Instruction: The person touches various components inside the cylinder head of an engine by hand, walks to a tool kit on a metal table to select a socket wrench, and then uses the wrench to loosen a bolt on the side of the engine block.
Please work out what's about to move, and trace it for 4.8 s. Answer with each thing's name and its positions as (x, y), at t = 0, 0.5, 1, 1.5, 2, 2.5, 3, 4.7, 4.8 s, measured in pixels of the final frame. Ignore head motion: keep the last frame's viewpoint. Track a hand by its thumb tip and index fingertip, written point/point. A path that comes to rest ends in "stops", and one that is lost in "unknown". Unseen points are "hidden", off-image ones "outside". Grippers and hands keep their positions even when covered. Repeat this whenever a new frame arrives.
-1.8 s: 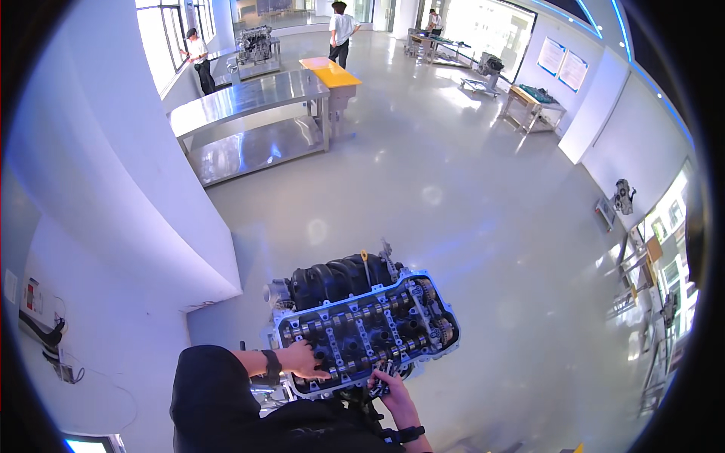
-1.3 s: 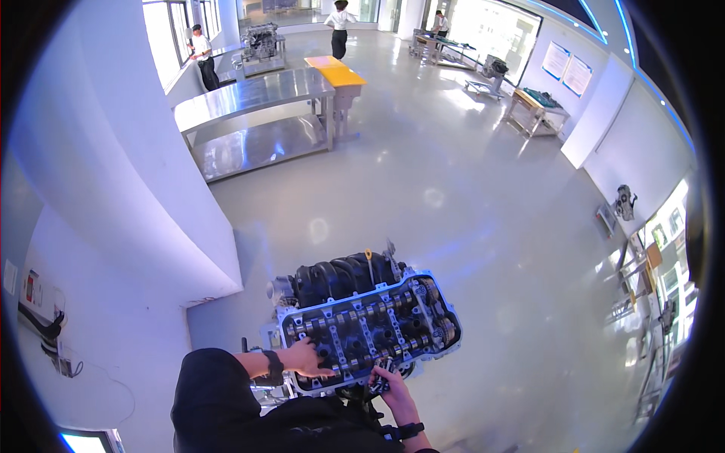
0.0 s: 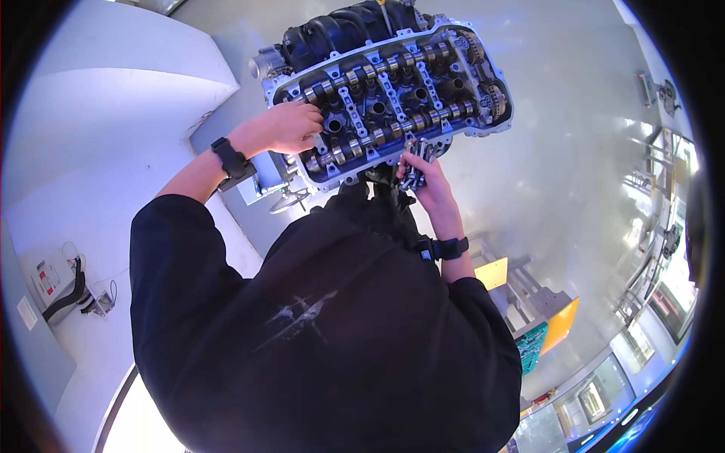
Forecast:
bunch of metal bolts: (416, 165) (421, 161) (418, 159) (423, 164) (427, 156) (419, 158) (412, 163) (424, 166) (432, 156)
left hand: (308, 137)/(313, 132) (312, 141)/(319, 135) (305, 150)/(320, 143) (312, 159)/(313, 148) (308, 153)/(302, 148) (330, 149)/(313, 144) (328, 157)/(317, 147) (321, 151)/(314, 143) (324, 146)/(312, 142)
right hand: (409, 154)/(409, 142) (415, 150)/(414, 139) (412, 150)/(409, 138) (414, 154)/(413, 142) (419, 149)/(420, 139) (414, 147)/(417, 137) (406, 151)/(407, 141) (421, 151)/(422, 145) (426, 146)/(428, 137)

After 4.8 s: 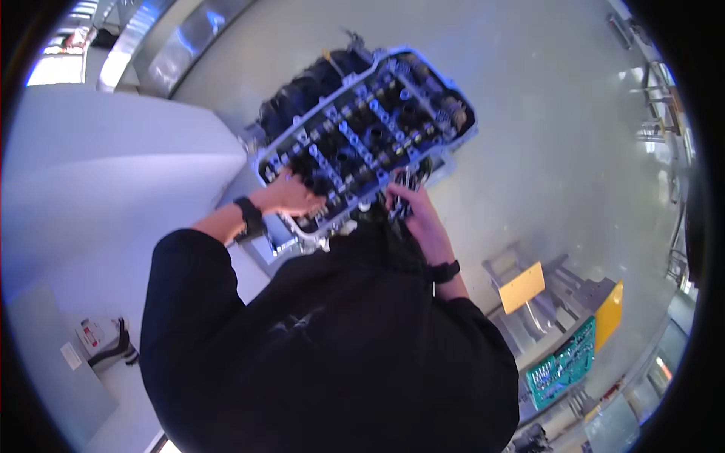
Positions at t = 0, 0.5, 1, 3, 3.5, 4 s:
bunch of metal bolts: (403, 194) (406, 209) (399, 212) stops
left hand: (316, 206)/(307, 205) (302, 203)/(295, 204) (342, 187)/(338, 183) (331, 182)/(328, 177) (342, 186)/(338, 174) (343, 186)/(339, 175)
right hand: (394, 186)/(396, 176) (396, 202)/(398, 191) (389, 203)/(392, 192) stops

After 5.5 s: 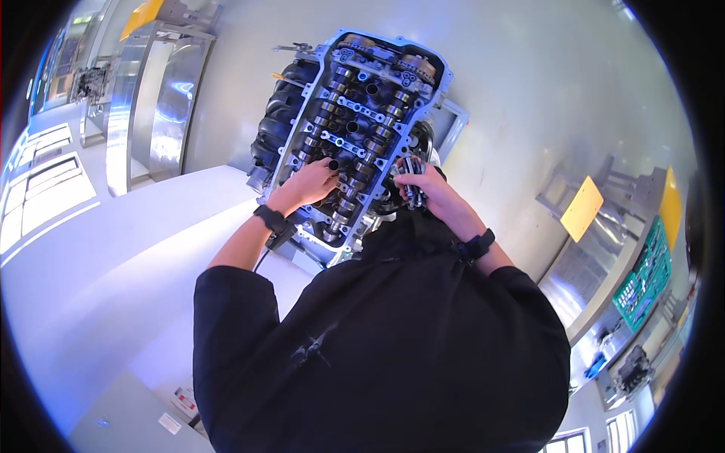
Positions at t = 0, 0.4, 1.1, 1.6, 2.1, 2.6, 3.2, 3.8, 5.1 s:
bunch of metal bolts: (413, 181) (402, 184) (386, 189) (392, 201) (392, 199) (394, 190) (391, 185) stops
left hand: (336, 183)/(337, 175) (314, 187)/(325, 180) (385, 229)/(392, 225) (301, 211)/(301, 203) (315, 212)/(319, 188) (317, 211)/(320, 195) (318, 214)/(319, 191) (321, 202)/(324, 188) (320, 201)/(322, 184)
right hand: (398, 177)/(399, 167) (387, 185)/(386, 172) (377, 188)/(369, 189) (377, 203)/(376, 188) (376, 198)/(376, 184) (379, 190)/(378, 176) (379, 185)/(378, 173) (377, 182)/(376, 176) (375, 178)/(375, 173)

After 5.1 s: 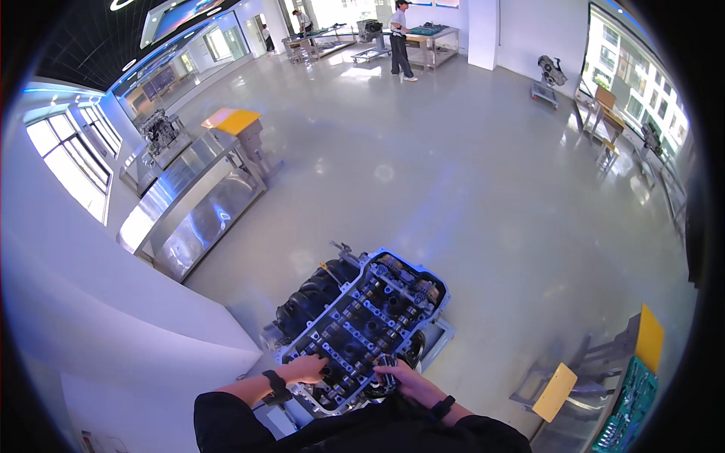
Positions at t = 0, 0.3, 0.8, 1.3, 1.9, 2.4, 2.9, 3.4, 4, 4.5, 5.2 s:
left hand: (320, 374)/(325, 362) (318, 379)/(324, 370) (316, 378)/(317, 371) (321, 382)/(320, 375) (329, 382)/(323, 373) (329, 385)/(325, 376) (331, 384)/(315, 375) (330, 384)/(321, 373) (335, 383)/(324, 374) (332, 383)/(315, 374) (329, 383)/(318, 376)
right hand: (376, 367)/(376, 363) (378, 376)/(376, 371) (389, 370)/(389, 362) (386, 374)/(386, 366) (388, 371)/(389, 363) (389, 371)/(390, 364) (388, 373)/(388, 367) (388, 373)/(388, 365) (389, 372)/(390, 366) (387, 371)/(389, 366) (381, 371)/(383, 365)

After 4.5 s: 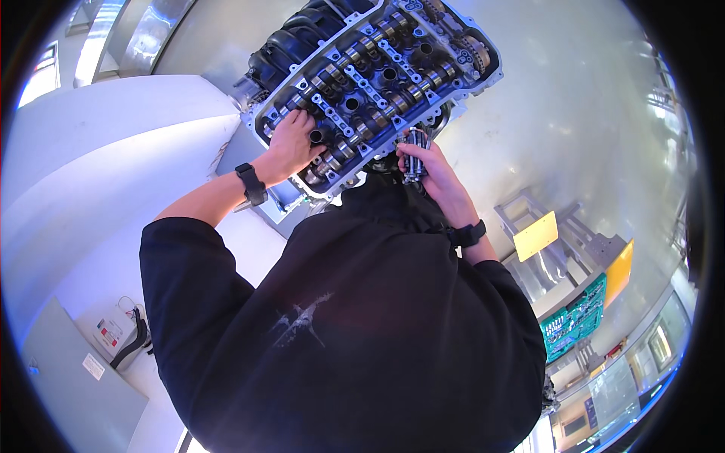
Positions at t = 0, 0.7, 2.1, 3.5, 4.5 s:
left hand: (323, 150)/(302, 137) (319, 151)/(305, 140) (319, 146)/(318, 124) (318, 130)/(328, 111) (321, 167)/(319, 153)
right hand: (402, 144)/(404, 136) (395, 143)/(396, 134) (403, 142)/(402, 131) (390, 148)/(386, 132) (406, 150)/(399, 135)

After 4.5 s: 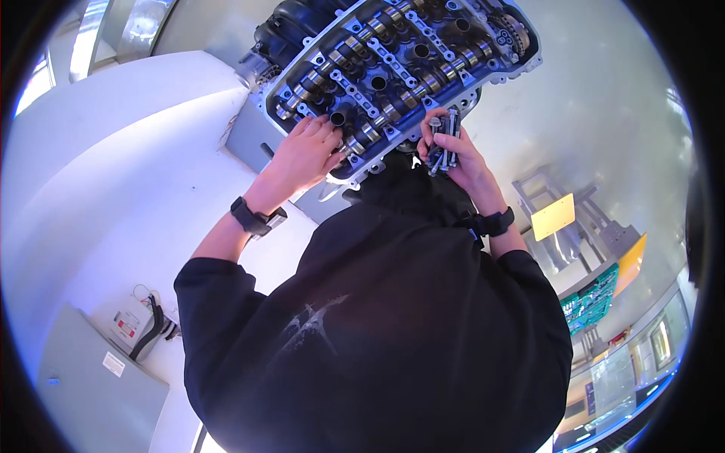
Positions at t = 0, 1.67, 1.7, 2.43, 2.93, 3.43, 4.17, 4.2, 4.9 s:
bunch of metal bolts: (443, 142) (470, 146) stops
right hand: (438, 138)/(429, 119) (468, 134)/(459, 117) (467, 135)/(459, 117) (460, 139)/(451, 122) stops

